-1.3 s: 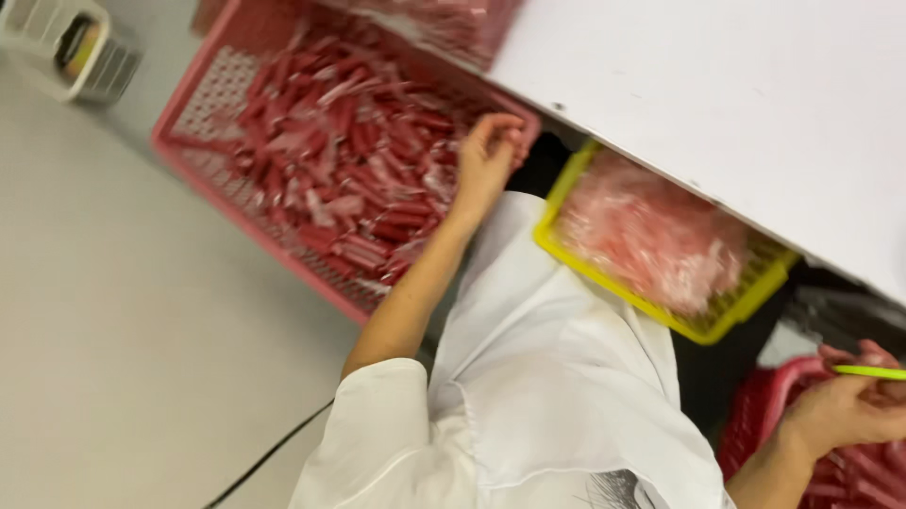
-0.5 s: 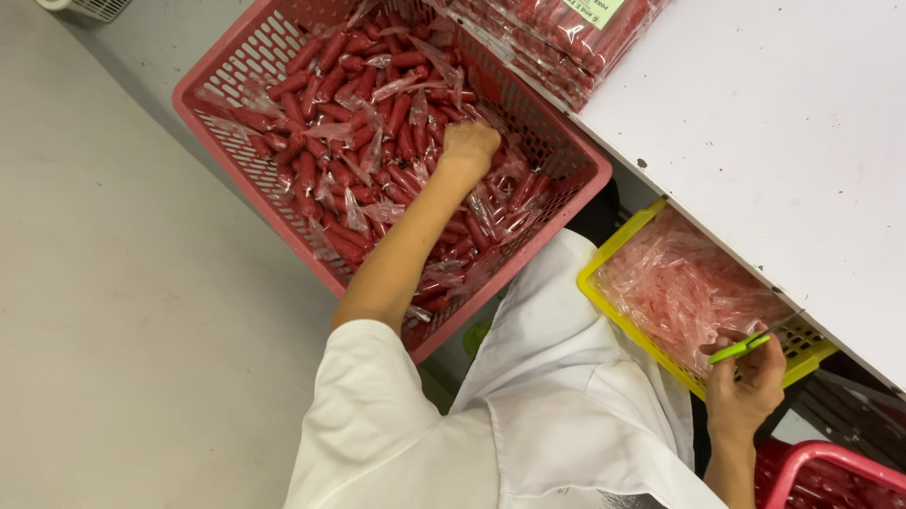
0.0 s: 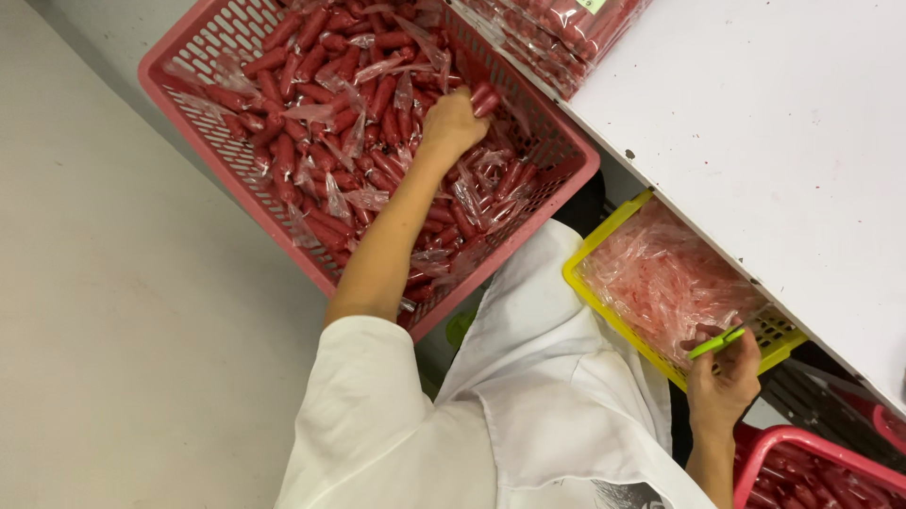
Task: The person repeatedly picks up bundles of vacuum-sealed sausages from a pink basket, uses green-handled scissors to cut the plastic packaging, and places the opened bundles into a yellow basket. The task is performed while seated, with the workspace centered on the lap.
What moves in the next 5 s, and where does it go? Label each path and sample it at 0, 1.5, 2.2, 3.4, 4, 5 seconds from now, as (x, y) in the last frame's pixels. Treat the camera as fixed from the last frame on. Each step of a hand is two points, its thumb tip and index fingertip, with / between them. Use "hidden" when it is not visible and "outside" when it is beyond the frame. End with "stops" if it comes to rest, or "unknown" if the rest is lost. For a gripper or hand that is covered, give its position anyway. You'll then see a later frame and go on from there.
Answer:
green-handled scissors: (733, 334) (698, 328) (684, 334) (675, 375) (673, 353) (685, 350)
bunch of wrapped red sausages: (481, 102) (457, 109) (430, 147) (676, 321) stops
left hand: (478, 137)/(474, 123) (451, 154)/(471, 120) (437, 185)/(447, 148) (682, 345)/(698, 304) (673, 341)/(692, 301) (680, 345)/(691, 310)
right hand: (705, 345)/(736, 325) (682, 343)/(706, 321) (664, 349)/(687, 328) (659, 399)/(684, 364) (657, 374)/(680, 339) (669, 370)/(697, 334)

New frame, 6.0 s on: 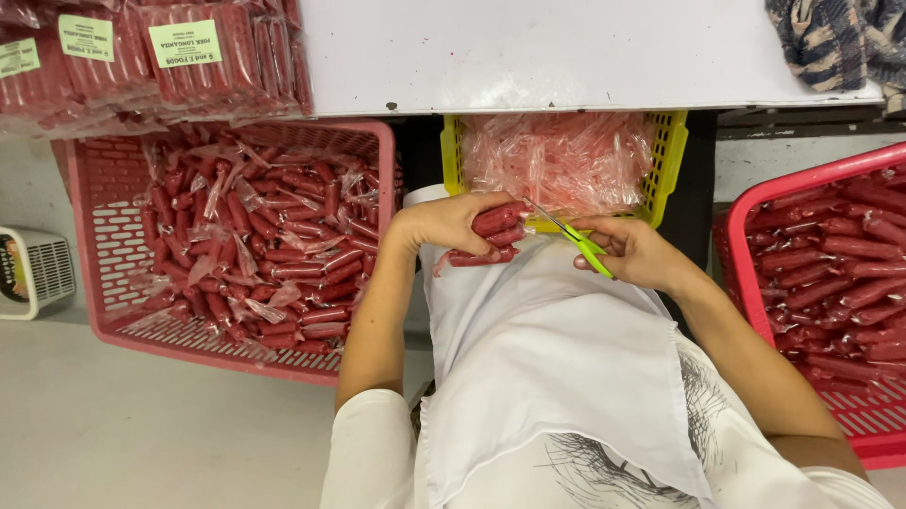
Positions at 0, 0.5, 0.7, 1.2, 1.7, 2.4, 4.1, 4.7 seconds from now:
green-handled scissors: (575, 239) (576, 220) (565, 222) (552, 219) (556, 218) (559, 223) hidden (800, 280)
bunch of wrapped red sausages: (494, 232) (468, 161) (476, 161) (483, 161) (485, 162) (486, 152) hidden hidden
left hand: (498, 259)/(522, 217) (482, 143)/(473, 147) (487, 135)/(481, 143) (495, 144)/(490, 144) (507, 137)/(495, 140) (491, 132)/(495, 129) (548, 186)/(559, 152) (607, 195)/(638, 175)
right hand: (582, 263)/(568, 225) (584, 251)/(575, 206) (573, 247)/(562, 206) (550, 249)/(548, 207) (553, 249)/(550, 208) (552, 254)/(552, 215) (863, 299)/(896, 271) (791, 309)/(810, 276)

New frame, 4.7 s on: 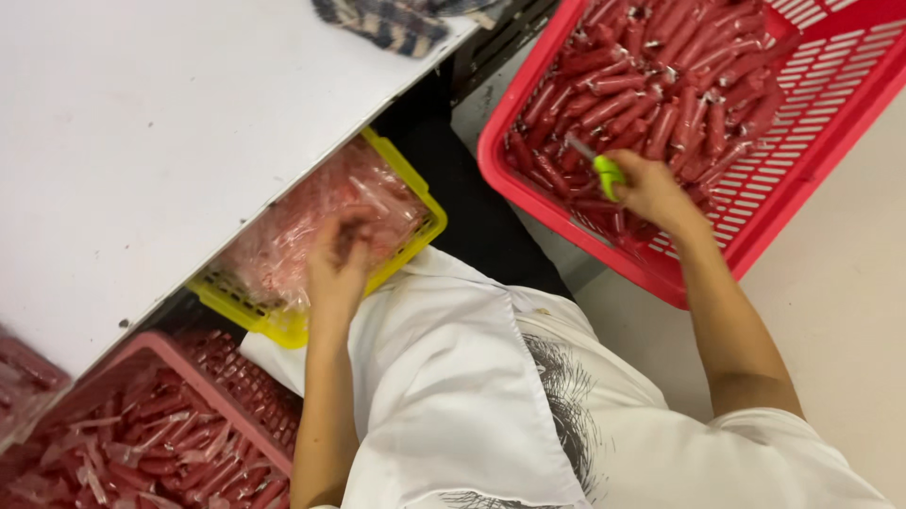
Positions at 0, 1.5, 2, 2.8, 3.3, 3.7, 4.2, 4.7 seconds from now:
green-handled scissors: (599, 165) (455, 244) (392, 268) (402, 261) (384, 284) (384, 281) (404, 258) hidden
single red sausage: hidden (388, 259) (329, 303) (333, 275) (314, 267) (326, 255) (321, 252) (463, 177)
left hand: (366, 244)/(370, 214) (375, 227)/(385, 215) (330, 283)/(334, 274) (341, 262)/(349, 262) (279, 256)/(282, 246) (292, 238)/(286, 229) (288, 237)/(281, 230) (446, 145)/(423, 114)
right hand: (612, 192)/(602, 157) (481, 270)/(452, 236) (410, 280)/(378, 259) (410, 282)/(387, 253) (411, 301)/(369, 274) (411, 293)/(367, 270) (421, 277)/(393, 249) (432, 247)/(422, 211)

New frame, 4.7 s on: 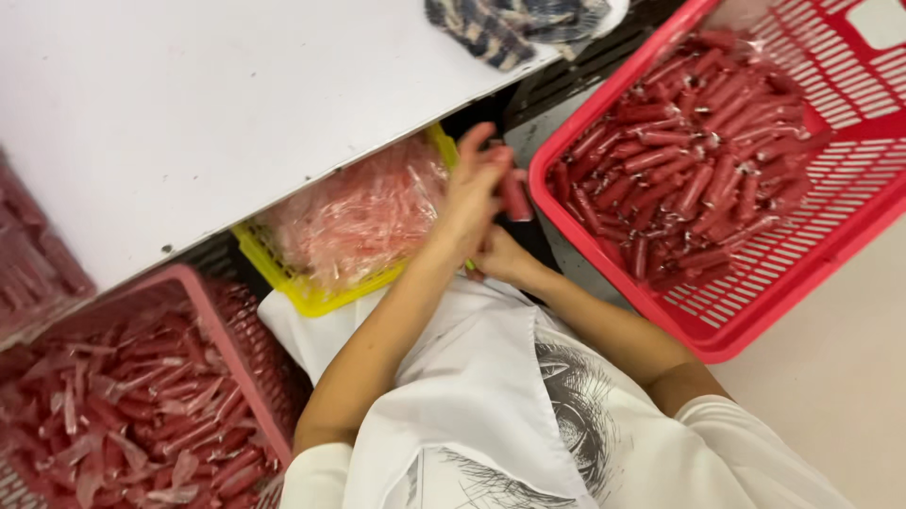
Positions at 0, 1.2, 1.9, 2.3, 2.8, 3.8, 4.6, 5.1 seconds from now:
green-handled scissors: hidden (341, 313) (286, 236) (300, 251) (323, 245) (401, 228) (370, 323) (443, 269)
bunch of wrapped red sausages: hidden hidden hidden hidden hidden (194, 389) (141, 433) (314, 294)
left hand: (504, 157)/(487, 126) (127, 493)/(131, 472) (116, 389)/(97, 389) (103, 467)/(57, 447) (142, 443)/(77, 457) (226, 417)/(204, 376) (181, 442)/(140, 400) (348, 318)/(317, 290)
right hand: (457, 255)/(454, 219) (358, 332)/(349, 317) (301, 264)/(296, 243) (315, 277)/(311, 253) (335, 269)/(331, 249) (405, 253)/(409, 231) (392, 348)/(357, 315) (454, 295)/(437, 259)

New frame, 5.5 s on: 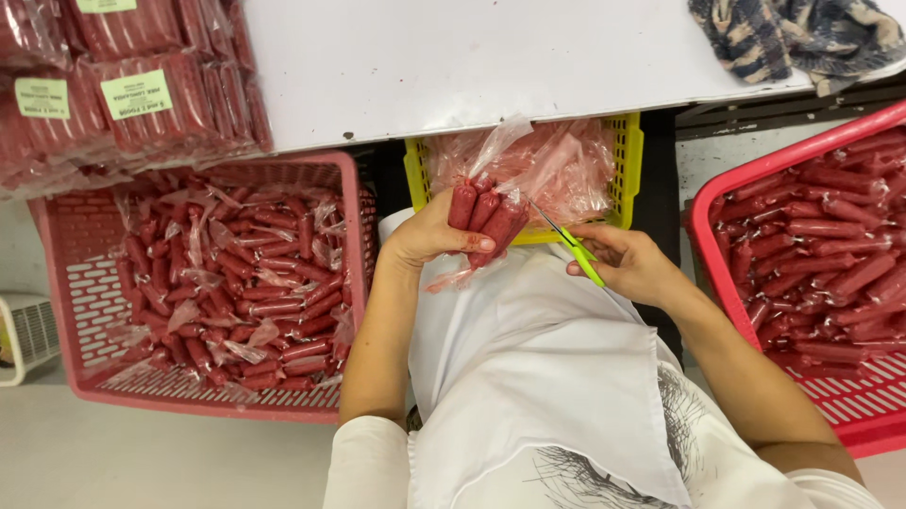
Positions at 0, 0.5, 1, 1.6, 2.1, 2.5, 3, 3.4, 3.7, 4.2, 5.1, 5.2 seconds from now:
green-handled scissors: (569, 245) (557, 251) (578, 256) (585, 243) (576, 235) (605, 265) (568, 212) (561, 205) (558, 205) (564, 206) (537, 228) (535, 226)
bunch of wrapped red sausages: (486, 219) (485, 241) (495, 240) (518, 236) (513, 240) (470, 177) (484, 146) (476, 148) (473, 148) (492, 153) (452, 163) (455, 164)
left hand: (496, 250)/(490, 217) (482, 273)/(488, 240) (497, 271)/(511, 230) (519, 268)/(535, 226) (515, 272)/(537, 226) (489, 179)/(481, 152) (501, 126)/(482, 113) (494, 132)/(470, 124) (497, 135)/(472, 129) (533, 163)/(481, 127) (435, 139)/(450, 129) (437, 141)/(455, 131)
right hand: (574, 267)/(566, 228) (567, 277)/(553, 238) (589, 282)/(576, 244) (593, 273)/(583, 234) (588, 257)/(570, 222) (601, 290)/(591, 240) (551, 226)/(565, 178) (561, 231)/(549, 206) (560, 229)/(547, 206) (568, 227)/(553, 211) (531, 257)/(535, 216) (530, 256)/(533, 216)

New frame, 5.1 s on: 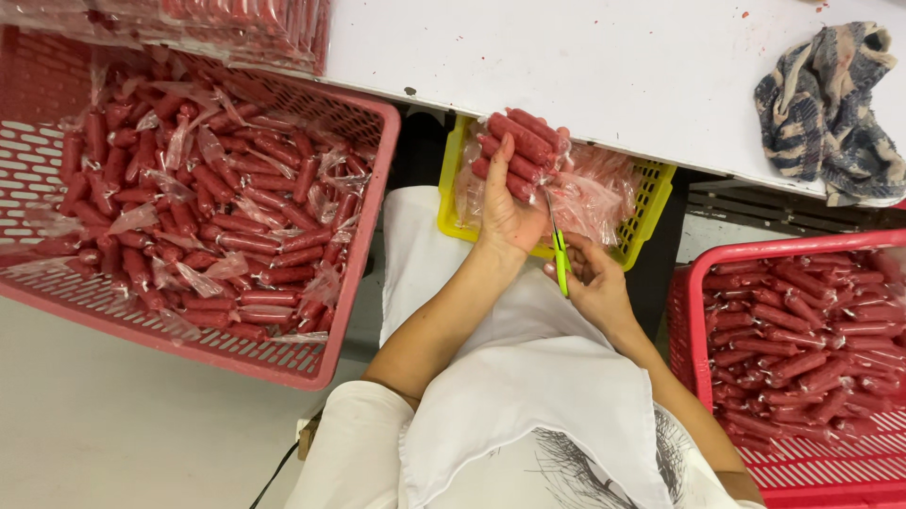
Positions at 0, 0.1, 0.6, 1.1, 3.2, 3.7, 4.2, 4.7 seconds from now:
green-handled scissors: (558, 243) (558, 240) (565, 238) (574, 234) hidden (602, 194) (607, 203) (616, 216)
bunch of wrapped red sausages: (518, 154) (521, 155) (534, 159) (536, 163) hidden hidden hidden hidden
wrapped red sausages: hidden hidden hidden hidden hidden (263, 187) (284, 227) (297, 220)
left hand: (518, 124)/(522, 122) (520, 127)/(527, 125) (538, 137)/(535, 135) (550, 138)/(537, 140) (291, 188)/(289, 178) (281, 205)/(285, 196) (284, 266)/(299, 235) (291, 242)/(302, 225)
right hand: (544, 269)/(559, 232) (545, 267)/(558, 230) (554, 265)/(560, 236) (563, 257)/(569, 231) (712, 215)/(719, 195) (574, 188)/(601, 177) (576, 211)/(600, 193) (588, 222)/(609, 203)

